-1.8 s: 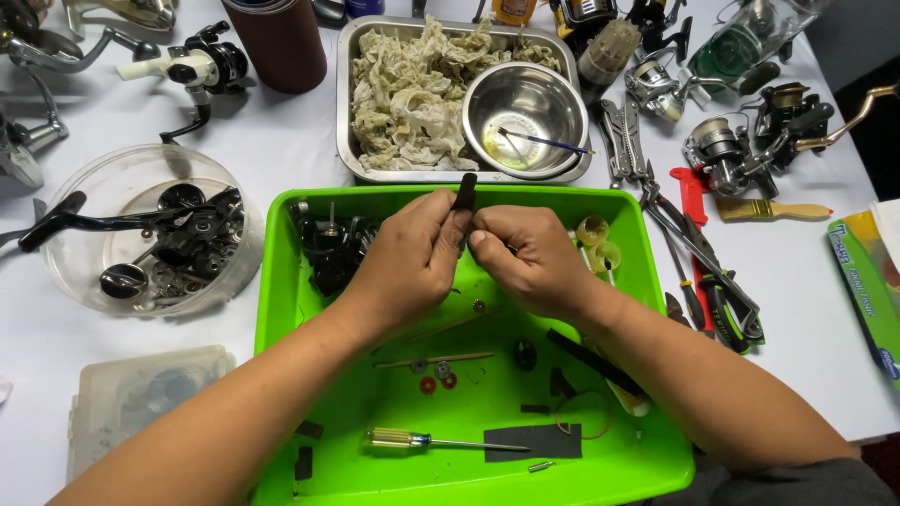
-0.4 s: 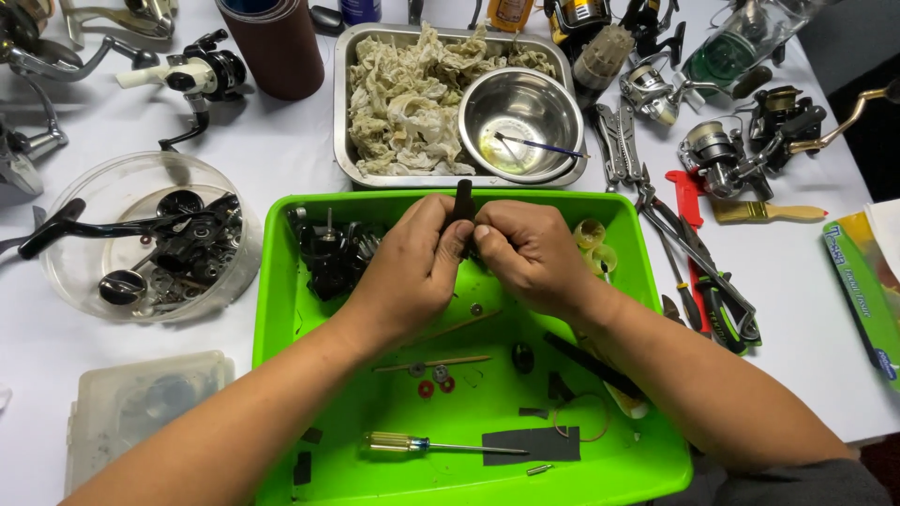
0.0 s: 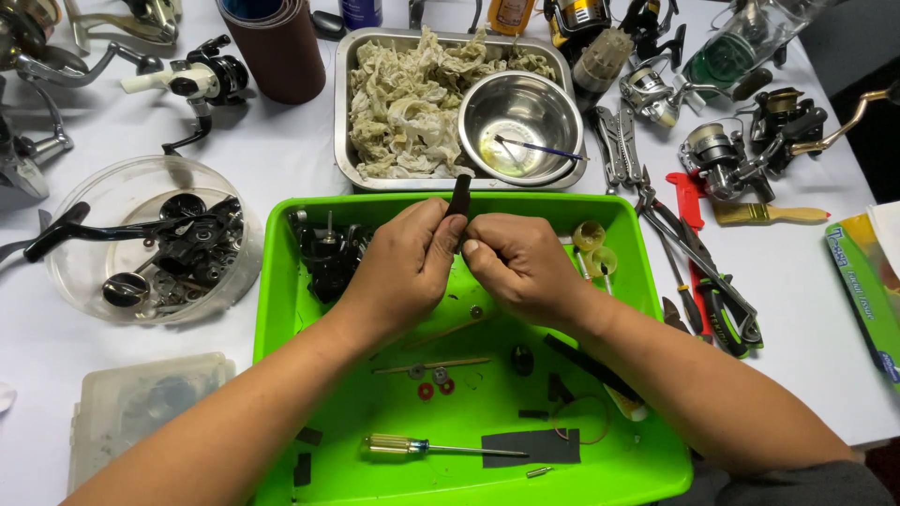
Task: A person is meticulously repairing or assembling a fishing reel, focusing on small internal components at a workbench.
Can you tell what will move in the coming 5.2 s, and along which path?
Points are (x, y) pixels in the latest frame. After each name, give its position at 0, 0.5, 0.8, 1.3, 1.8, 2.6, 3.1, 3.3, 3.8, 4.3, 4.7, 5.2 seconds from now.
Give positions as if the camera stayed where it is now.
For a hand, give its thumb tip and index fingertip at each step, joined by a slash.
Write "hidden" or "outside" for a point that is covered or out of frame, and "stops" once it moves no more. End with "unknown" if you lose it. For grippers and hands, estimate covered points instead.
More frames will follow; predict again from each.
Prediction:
folded dark sandpaper strip: (460, 200) (459, 197) (458, 197) (461, 200) (459, 199) (452, 200) (467, 206) (464, 204) (442, 182) (469, 206) (453, 197) (457, 201)
left hand: (461, 220)/(456, 240) (462, 216)/(459, 238) (459, 219)/(456, 240) (465, 218)/(461, 238) (464, 218)/(459, 238) (457, 217)/(453, 238) (471, 220)/(464, 238) (468, 218)/(462, 243) (445, 198)/(453, 218) (471, 222)/(469, 233) (457, 211)/(462, 219) (458, 216)/(465, 224)
right hand: (470, 235)/(488, 266) (473, 232)/(489, 265) (472, 231)/(487, 265) (475, 229)/(491, 264) (474, 228)/(492, 264) (469, 226)/(479, 259) (480, 227)/(495, 263) (477, 230)/(493, 265) (491, 222)/(500, 259) (488, 220)/(493, 255) (479, 213)/(468, 231) (482, 216)/(473, 238)

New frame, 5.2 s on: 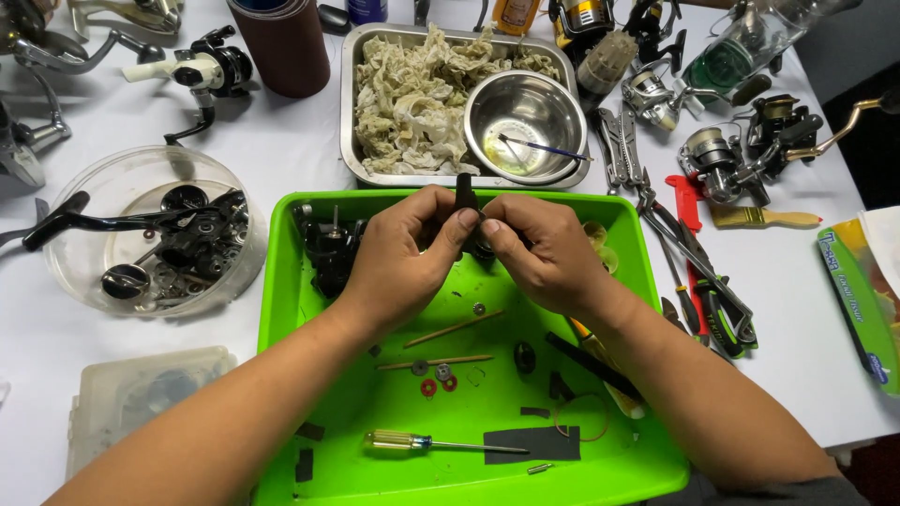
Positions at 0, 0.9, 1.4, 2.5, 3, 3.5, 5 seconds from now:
right hand: (491, 215)/(480, 236) (482, 231)/(494, 264) (489, 218)/(486, 249) (488, 220)/(478, 240) (485, 222)/(479, 249) stops

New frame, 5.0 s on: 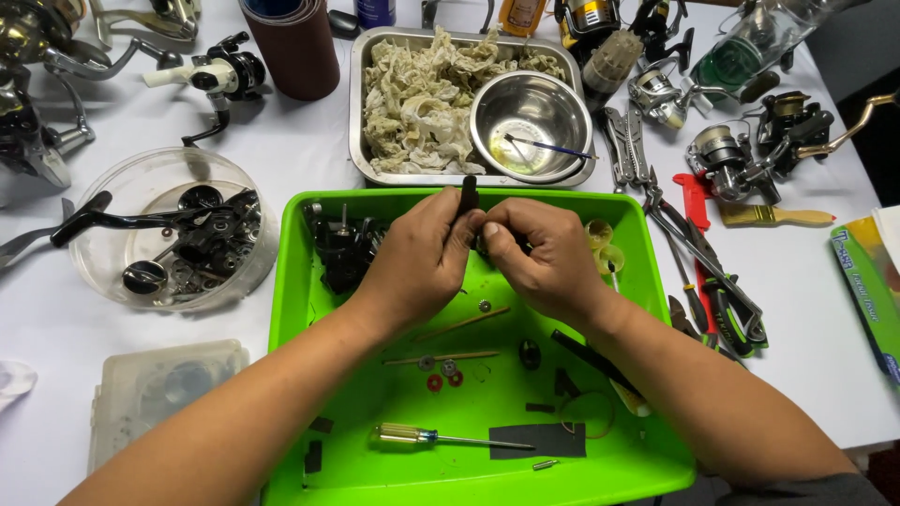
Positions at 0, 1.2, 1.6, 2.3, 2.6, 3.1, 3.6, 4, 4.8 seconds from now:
small metal washer: hidden hidden hidden (497, 203) (494, 203) hidden hidden hidden (479, 203)
left hand: (476, 211)/(469, 231) (473, 212)/(472, 233) (477, 211)/(472, 234) (461, 192)/(473, 204) (463, 194)/(474, 195) (477, 215)/(481, 221) (476, 214)/(476, 235) (468, 198)/(472, 211) (462, 198)/(468, 211)
right hand: (488, 219)/(484, 245) (485, 225)/(484, 252) (482, 229)/(484, 255) (509, 202)/(498, 224) (506, 202)/(495, 223) (487, 217)/(486, 243) (489, 223)/(495, 252) (488, 210)/(479, 204) (488, 216)/(489, 200)

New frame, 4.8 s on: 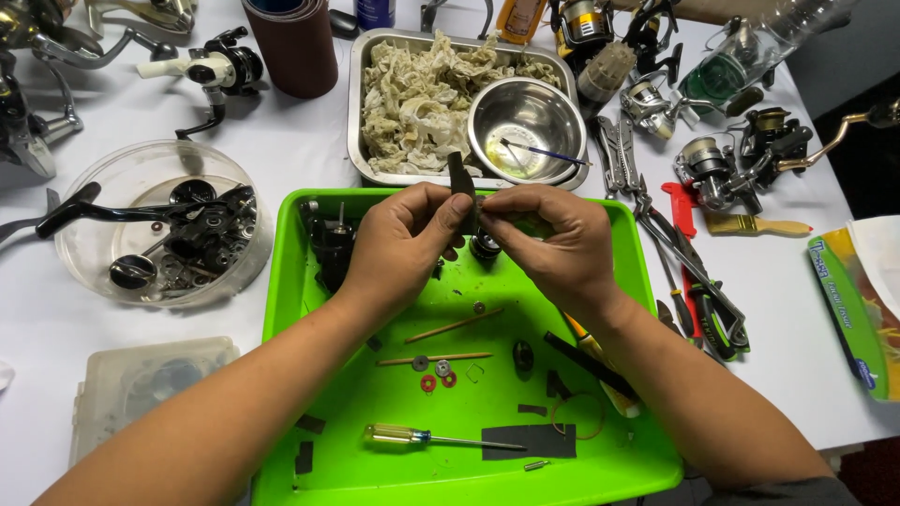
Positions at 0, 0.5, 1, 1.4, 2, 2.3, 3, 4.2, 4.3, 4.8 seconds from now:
folded dark sandpaper strip: (461, 184) (468, 187) (463, 197) (469, 196) (471, 200) (475, 199) (474, 189) (473, 197) (471, 194) (480, 195)
left hand: (462, 200)/(467, 213) (467, 202)/(469, 211) (468, 207)/(474, 213) (465, 213)/(473, 220) (473, 217)/(473, 227) (471, 217)/(469, 227) (473, 209)/(465, 228) stops
right hand: (486, 219)/(488, 202) (487, 212)/(478, 206) (485, 212)/(474, 224) (490, 217)/(480, 239) (488, 223)/(483, 247) (483, 223)/(481, 249) (480, 224)/(480, 251) (479, 219)/(476, 242) stops

